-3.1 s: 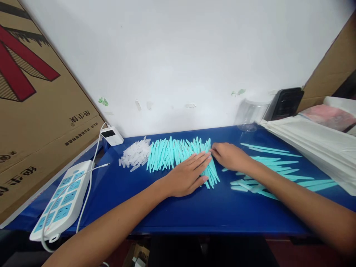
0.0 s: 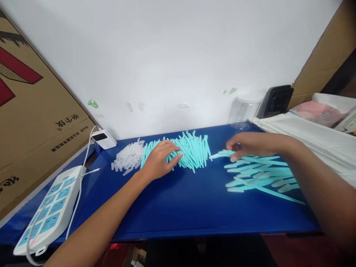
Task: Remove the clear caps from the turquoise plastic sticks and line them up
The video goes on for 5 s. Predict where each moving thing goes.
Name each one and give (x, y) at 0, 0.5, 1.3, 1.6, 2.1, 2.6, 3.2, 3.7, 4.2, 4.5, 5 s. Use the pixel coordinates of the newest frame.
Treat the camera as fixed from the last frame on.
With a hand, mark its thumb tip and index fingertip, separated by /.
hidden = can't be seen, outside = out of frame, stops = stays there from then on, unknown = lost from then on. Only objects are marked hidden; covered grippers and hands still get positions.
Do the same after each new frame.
small bunch of turquoise sticks: (231, 154) (208, 152) (211, 142) (210, 140) (199, 150) (203, 149) (205, 154) (196, 151) (210, 140) (209, 146) (199, 141)
left hand: (181, 156)/(183, 153) (188, 158)/(187, 163) (138, 141)/(135, 146) (145, 140)/(142, 142) (181, 150)/(181, 147) (165, 137)/(164, 141) (186, 156)/(185, 153) (179, 150)/(175, 154) (142, 137)/(139, 141) (140, 142)/(136, 145) (189, 159)/(188, 150)
right hand: (227, 159)/(238, 155) (200, 157)/(210, 160) (208, 144)/(209, 148) (206, 141)/(203, 143) (196, 152)/(191, 154) (199, 150)/(210, 158) (198, 161)/(198, 153) (198, 151)/(204, 159) (213, 142)/(222, 149) (211, 146)/(208, 139) (202, 146)/(193, 132)

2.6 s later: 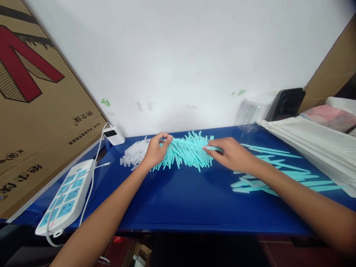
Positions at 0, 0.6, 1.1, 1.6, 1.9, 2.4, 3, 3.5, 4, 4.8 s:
small bunch of turquoise sticks: (209, 148) (211, 153) (202, 149) (216, 140) (215, 145) (206, 140) (201, 144) (211, 151) (208, 158) (213, 146)
left hand: (172, 135)/(171, 139) (192, 154)/(191, 151) (186, 148)/(182, 152) (149, 135)/(146, 139) (147, 139)/(143, 142) (196, 157)/(194, 149) (195, 156)/(191, 166) (197, 155)/(193, 157) (196, 159)/(191, 167) (160, 140)/(158, 144)
right hand: (206, 148)/(216, 157) (204, 159)/(204, 152) (204, 150)/(210, 158) (219, 142)/(228, 149) (217, 146)/(215, 139) (210, 144)/(201, 130) (209, 140)/(206, 140) (206, 141)/(199, 148) (197, 162)/(207, 169) (209, 144)/(206, 141)

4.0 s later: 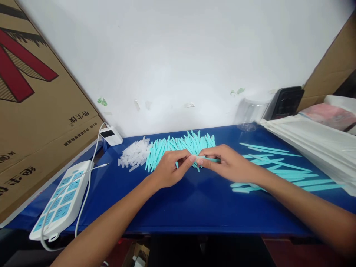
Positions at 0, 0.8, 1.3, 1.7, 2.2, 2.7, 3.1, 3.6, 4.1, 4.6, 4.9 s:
small bunch of turquoise sticks: (208, 159) (213, 146) hidden hidden hidden hidden hidden hidden hidden hidden hidden
pair of turquoise sticks: (269, 150) (269, 150) (269, 150) (265, 150) (228, 136) (203, 156) (207, 157) (206, 158) (207, 157) (203, 150) (204, 146)
left hand: (196, 159)/(191, 168) (159, 140)/(157, 144) (139, 144)/(133, 145) (148, 139)/(141, 142) (172, 143)/(169, 145) (195, 158)/(195, 160) (196, 159)/(194, 165) (196, 161)/(189, 169) (195, 159)/(187, 167) (185, 151)/(177, 159) (181, 147)/(173, 156)
right hand: (196, 162)/(207, 170) (209, 144)/(206, 140) (230, 134)/(233, 133) (248, 149)/(253, 147) (220, 137)/(224, 137) (201, 161)/(207, 164) (199, 164)/(205, 166) (197, 164)/(205, 166) (198, 161)/(199, 164) (206, 146)/(213, 157) (213, 138)/(216, 147)

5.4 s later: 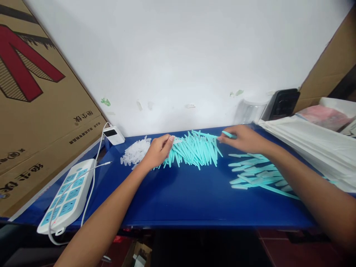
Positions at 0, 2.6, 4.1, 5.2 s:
left hand: (175, 137)/(169, 149) (150, 134)/(142, 138) (182, 144)/(181, 154) (186, 147)/(177, 157)
right hand: (218, 138)/(231, 143) outside (194, 147)/(204, 151) (200, 153)/(204, 161)

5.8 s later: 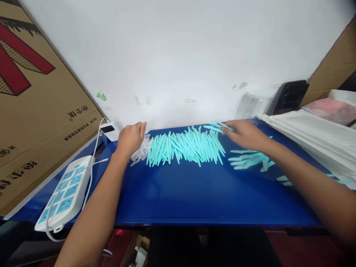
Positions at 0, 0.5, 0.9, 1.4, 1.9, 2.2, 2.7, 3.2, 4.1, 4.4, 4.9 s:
handful of turquoise sticks: (220, 128) (226, 133) (225, 135) (225, 133) (224, 130) (219, 133) (212, 137) (202, 149) (203, 151) (216, 136) (225, 138)
left hand: (145, 124)/(142, 134) (148, 127)/(145, 136) (149, 127)/(145, 136) (150, 127)/(147, 138) (145, 129)/(140, 137) (141, 135)/(135, 141) (154, 129)/(149, 132) (190, 149)/(184, 157) (190, 151)/(182, 160) (180, 140)/(171, 151) (152, 132)/(147, 137)
right hand: (220, 127)/(229, 136) (223, 133)/(227, 142) (219, 136)/(224, 145) (222, 136)/(224, 145) (219, 130)/(221, 141) (216, 132)/(220, 144) (211, 138)/(208, 145) (203, 151)/(202, 156) (203, 154)/(212, 162) (214, 138)/(220, 149) (224, 139)/(221, 132)

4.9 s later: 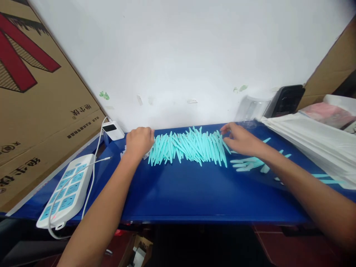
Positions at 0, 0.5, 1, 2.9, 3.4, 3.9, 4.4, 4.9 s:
handful of turquoise sticks: (225, 139) (224, 129) (209, 154) hidden hidden hidden hidden hidden
bunch of capped turquoise sticks: hidden hidden hidden (255, 163) (253, 157) (256, 145) (216, 150) (212, 150)
left hand: (154, 131)/(149, 136) (146, 136)/(142, 137) (202, 156)/(200, 156) unknown
right hand: (225, 139)/(221, 132) (220, 130)/(218, 134) (203, 158)/(205, 161) (252, 171)/(247, 160) (244, 163)/(251, 155) (242, 146)/(249, 149) (213, 157)/(218, 159) (208, 157)/(215, 159)

